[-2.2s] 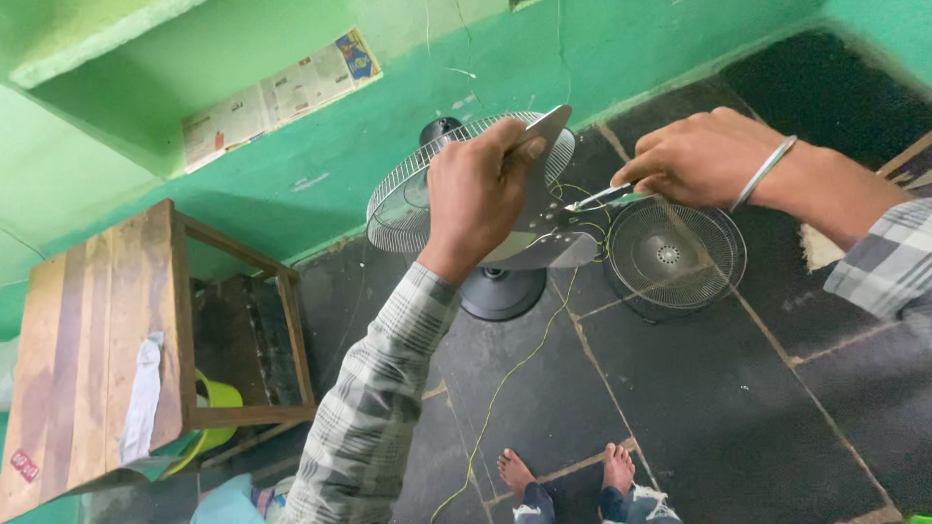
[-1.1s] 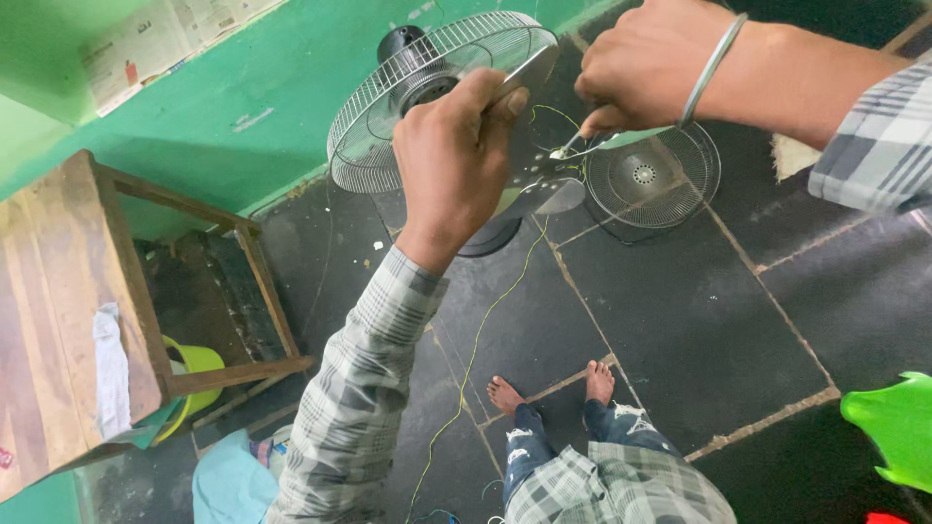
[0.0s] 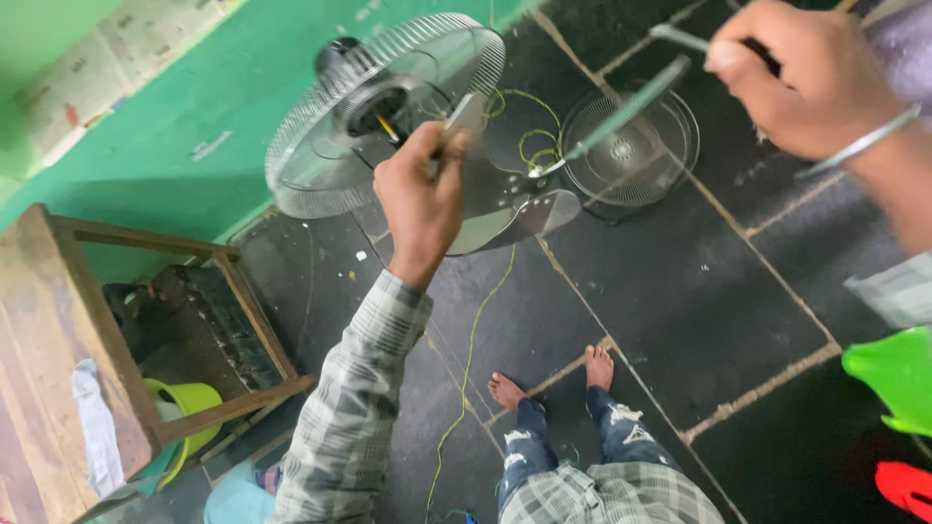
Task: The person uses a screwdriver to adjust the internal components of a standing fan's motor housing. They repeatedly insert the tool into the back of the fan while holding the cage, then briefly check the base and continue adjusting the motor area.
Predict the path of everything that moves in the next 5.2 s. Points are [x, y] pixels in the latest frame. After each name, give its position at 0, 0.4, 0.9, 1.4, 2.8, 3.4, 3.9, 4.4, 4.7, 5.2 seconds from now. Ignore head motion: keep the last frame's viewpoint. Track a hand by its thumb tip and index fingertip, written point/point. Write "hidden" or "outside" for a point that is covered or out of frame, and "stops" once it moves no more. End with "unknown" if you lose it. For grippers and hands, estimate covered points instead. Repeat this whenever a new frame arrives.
black-handled screwdriver: [717, 51] [661, 267] [622, 302] [604, 317] [477, 178] [437, 161] [433, 154] [452, 146] stops
three-bladed metal fan propeller: [515, 192] [562, 199] [591, 182] [601, 178] [583, 293] stops
black standing fan with wire cage: [376, 111] [376, 111] [376, 111] [376, 111] [445, 207] [421, 174] [423, 184] [426, 190] stops
left hand: [461, 132]/[448, 138] [477, 236]/[481, 228] [555, 225]/[556, 218] [574, 206]/[572, 200] [377, 192]/[379, 178] [355, 156]/[334, 136] [371, 161]/[343, 141] [394, 159]/[340, 160] [398, 159]/[347, 168] [395, 153]/[352, 178]
right hand: [719, 52]/[725, 63] [665, 258]/[654, 270] [626, 297]/[618, 298] [606, 311]/[606, 315] [477, 188]/[469, 166] [438, 169]/[427, 152] [433, 162]/[424, 145] [450, 153]/[442, 135] stops

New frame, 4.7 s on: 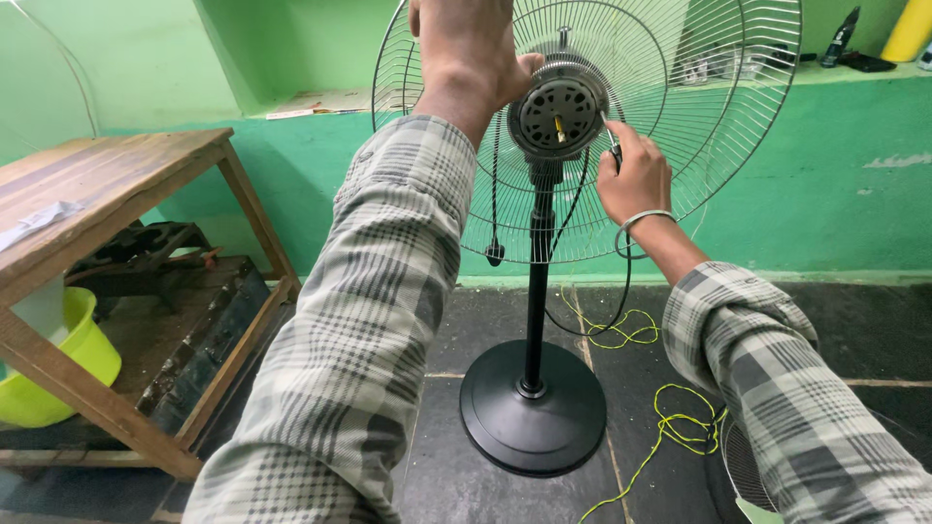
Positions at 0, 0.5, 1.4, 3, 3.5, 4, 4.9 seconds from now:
left hand: [542, 68]/[467, 28] [542, 64]/[464, 53] [544, 70]/[466, 21] [497, 2]/outside unknown
right hand: [607, 156]/[610, 124] [606, 162]/[609, 131] [615, 138]/[597, 145] [615, 131]/[610, 149] [604, 142]/[620, 146] [622, 130]/[607, 150] [608, 136]/[615, 148]

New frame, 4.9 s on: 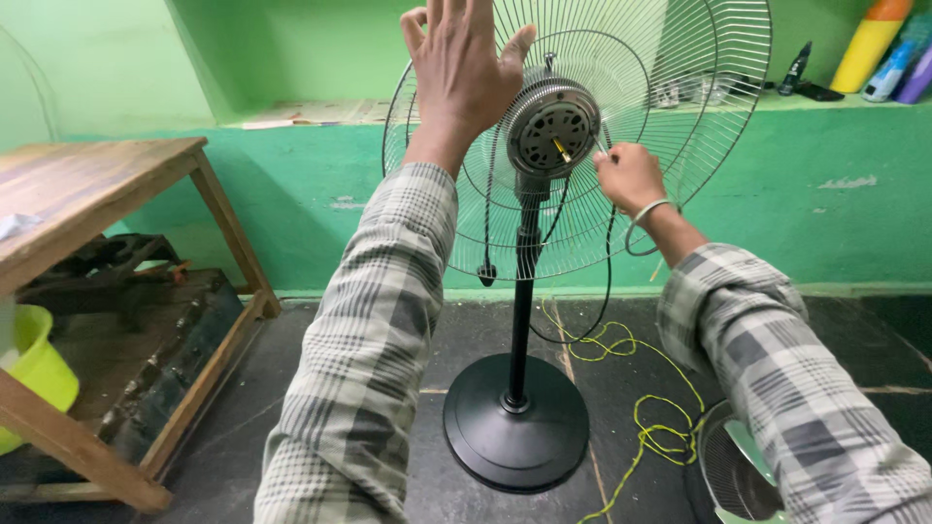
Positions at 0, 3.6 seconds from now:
left hand: [526, 31]/outside [495, 3]/[477, 21]

